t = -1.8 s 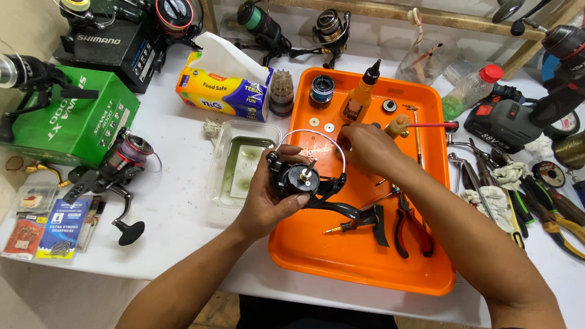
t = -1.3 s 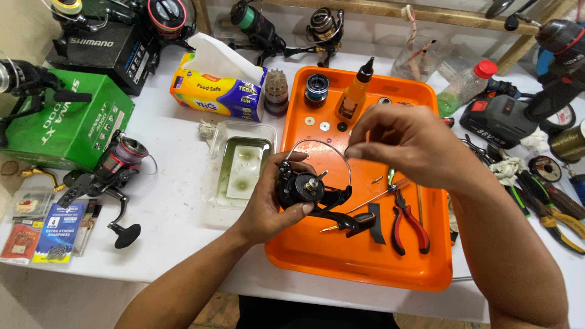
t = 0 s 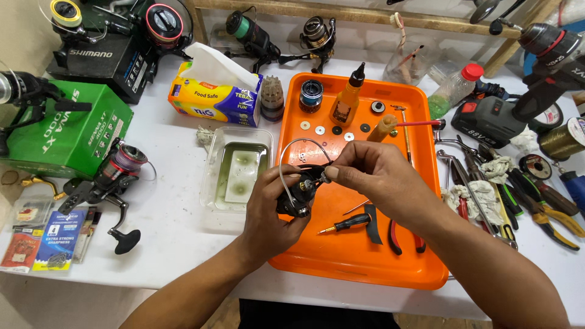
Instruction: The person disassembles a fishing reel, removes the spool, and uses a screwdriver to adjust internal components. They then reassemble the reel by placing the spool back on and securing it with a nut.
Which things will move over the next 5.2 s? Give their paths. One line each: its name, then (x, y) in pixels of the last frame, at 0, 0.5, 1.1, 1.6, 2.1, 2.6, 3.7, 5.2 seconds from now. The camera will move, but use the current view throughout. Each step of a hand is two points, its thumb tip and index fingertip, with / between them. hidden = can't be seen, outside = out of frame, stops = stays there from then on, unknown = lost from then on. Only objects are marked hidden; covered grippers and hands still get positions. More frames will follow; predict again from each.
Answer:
black spinning reel body: (299, 191) (301, 189) (282, 172) (281, 170) (286, 172) (304, 192) (268, 167) (279, 174)
small silver toothed washer: (324, 176) (327, 175) (312, 205) (318, 206) (323, 207) (333, 177) (271, 158) (282, 168)
left hand: (310, 196)/(299, 177) (313, 197)/(298, 174) (293, 181)/(269, 159) (292, 180)/(269, 156) (298, 183)/(275, 160) (315, 202)/(303, 176) (281, 177)/(264, 151) (283, 181)/(270, 151)
right hand: (330, 174)/(335, 178) (334, 172)/(338, 182) (344, 188)/(352, 191) (318, 207)/(322, 205) (329, 213)/(330, 204) (334, 177)/(338, 174) (367, 121)/(371, 126) (326, 148)/(326, 144)

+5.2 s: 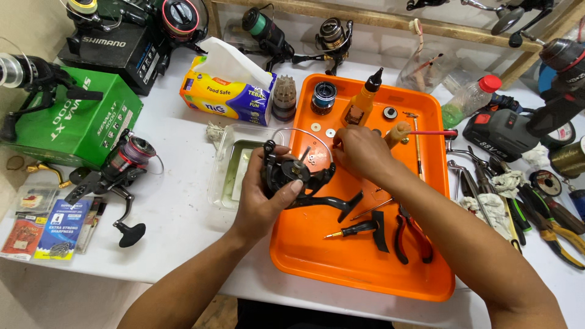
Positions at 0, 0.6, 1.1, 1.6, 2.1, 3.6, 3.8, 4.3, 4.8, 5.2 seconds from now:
black spinning reel body: (292, 175) (309, 201) (324, 222) (321, 223) (323, 224) (334, 223) (334, 223) (334, 215) (335, 217) (339, 221)
pink-handled small brush: (430, 133) (430, 133) (430, 133) (430, 133) (430, 133) (444, 197) (427, 211) (411, 229) (412, 218) (401, 198)
small silver toothed washer: (296, 170) (316, 200) (334, 221) (331, 222) (335, 226) (339, 225) (339, 225) (340, 217) (341, 218) (344, 222)
tiny dark red washer: hidden (342, 148) (354, 166) (342, 172) (349, 173) hidden hidden hidden hidden hidden
left hand: (298, 184)/(285, 151) (318, 221)/(310, 176) (333, 240)/(341, 182) (324, 240)/(342, 175) (330, 243)/(344, 176) (333, 244)/(335, 175) (333, 244)/(336, 174) (336, 235)/(332, 169) (334, 236)/(333, 171) (339, 241)/(341, 175)
right hand: (337, 151)/(337, 147) (348, 149)/(347, 147) (361, 167)/(358, 165) (349, 170)/(347, 172) (356, 173)/(354, 175) (454, 192)/(434, 192) (429, 208)/(405, 211) (405, 230)/(388, 235) (407, 216)/(392, 217) (405, 186)/(386, 199)

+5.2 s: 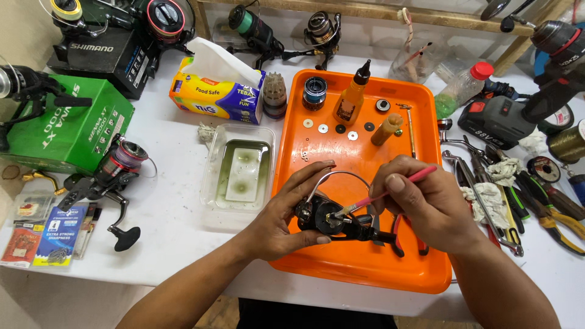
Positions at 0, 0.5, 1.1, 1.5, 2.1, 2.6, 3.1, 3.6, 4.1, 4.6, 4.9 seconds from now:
pink-handled small brush: (386, 192) (449, 108) (432, 113) stops
small silver toothed washer: (333, 218) (326, 209) (331, 223) (335, 231) (328, 210) (329, 210) (330, 214) (334, 219) (336, 220) hidden hidden
tiny dark red washer: hidden hidden hidden (337, 172) (352, 195) (341, 202) (341, 208) (345, 218) (345, 220) hidden hidden
left hand: (328, 237)/(328, 171) (321, 228)/(318, 162) (325, 242)/(324, 172) (328, 248)/(334, 177) (324, 230)/(326, 163) (324, 230)/(326, 164) (324, 231)/(323, 163) (330, 239)/(328, 170) (332, 240)/(328, 176) (333, 239)/(338, 181) (331, 239)/(335, 182)
right hand: (391, 179)/(374, 193) (453, 95)/(446, 105) (465, 104)/(499, 75) (344, 177)/(345, 168) (353, 201)/(362, 200) (351, 216)/(349, 207) (356, 229)/(347, 214) (347, 224)/(352, 214) (351, 222)/(352, 219) (346, 221)/(351, 219) (344, 225)/(347, 219)

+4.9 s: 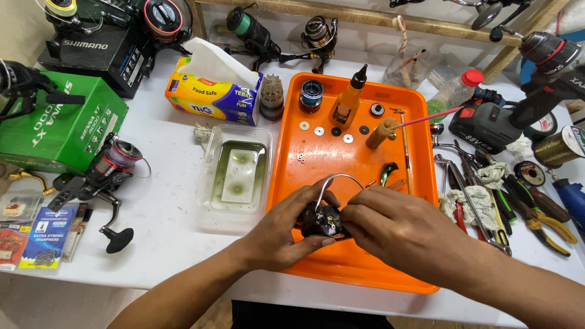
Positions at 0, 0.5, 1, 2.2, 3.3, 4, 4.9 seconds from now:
black spinning reel body: (323, 222) (322, 232) (322, 219) (300, 189) (303, 191) (303, 195) (315, 207)
pink-handled small brush: (425, 118) (425, 118) (425, 118) (418, 104) (412, 88) (385, 202) (353, 177)
tiny dark red washer: hidden hidden hidden (302, 183) (308, 186) (311, 192) (321, 208)
left hand: (330, 239)/(334, 182) (326, 252)/(340, 201) (329, 231)/(326, 195) (306, 206)/(299, 171) (311, 210)/(305, 176) (316, 216)/(309, 178) (323, 229)/(319, 184)
right hand: (344, 225)/(346, 218) (353, 239)/(346, 229) (344, 217)/(342, 210) (423, 107)/(420, 106) (406, 79)/(409, 90) (378, 206)/(364, 194) (354, 170)/(344, 178)

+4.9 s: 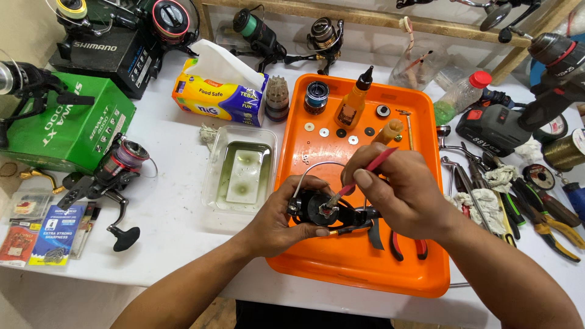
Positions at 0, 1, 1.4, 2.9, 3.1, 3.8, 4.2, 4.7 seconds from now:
black spinning reel body: (320, 208) (263, 168) (254, 164) (297, 181) (310, 185) (320, 178) (302, 172) (252, 151)
pink-handled small brush: (358, 179) (426, 111) (425, 125) stops
tiny dark red washer: (325, 209) (262, 156) (247, 154) (305, 169) (315, 174) (323, 170) (305, 164) (255, 141)
left hand: (327, 231)/(324, 186) (263, 172)/(254, 138) (246, 165)/(247, 138) (310, 195)/(285, 161) (298, 188)/(303, 162) (329, 202)/(320, 167) (295, 180)/(306, 157) (238, 155)/(256, 130)
right hand: (360, 172)/(349, 181) (425, 107)/(423, 109) (410, 131)/(425, 116) (362, 214)/(356, 187) (370, 205)/(355, 204) (377, 199)/(367, 202) (411, 182)/(377, 203) (326, 130)/(330, 109)

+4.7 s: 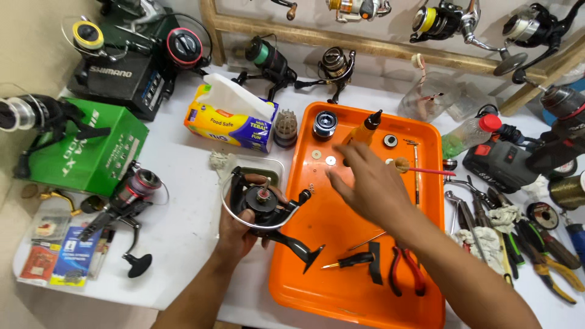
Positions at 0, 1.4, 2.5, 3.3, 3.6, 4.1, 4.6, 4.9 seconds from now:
black spinning reel body: (261, 204) (324, 244) (335, 237) (326, 241) (328, 245) (328, 244) (323, 245) (323, 241)
spool with blue line: (324, 125) (382, 204) (372, 229) (355, 237) (350, 239) (350, 237) (349, 243) (346, 241)
left hand: (247, 212)/(263, 180) (336, 263)/(320, 209) (354, 261)/(341, 213) (343, 273)/(338, 219) (345, 274)/(335, 221) (344, 269)/(331, 218) (338, 287)/(331, 221) (342, 279)/(328, 219)
right hand: (331, 173)/(334, 150) (401, 175)/(367, 177) (378, 227)/(369, 196) (372, 260)/(355, 214) (356, 234)/(372, 239) (360, 230)/(370, 234) (361, 270)/(367, 232) (353, 239)/(372, 236)

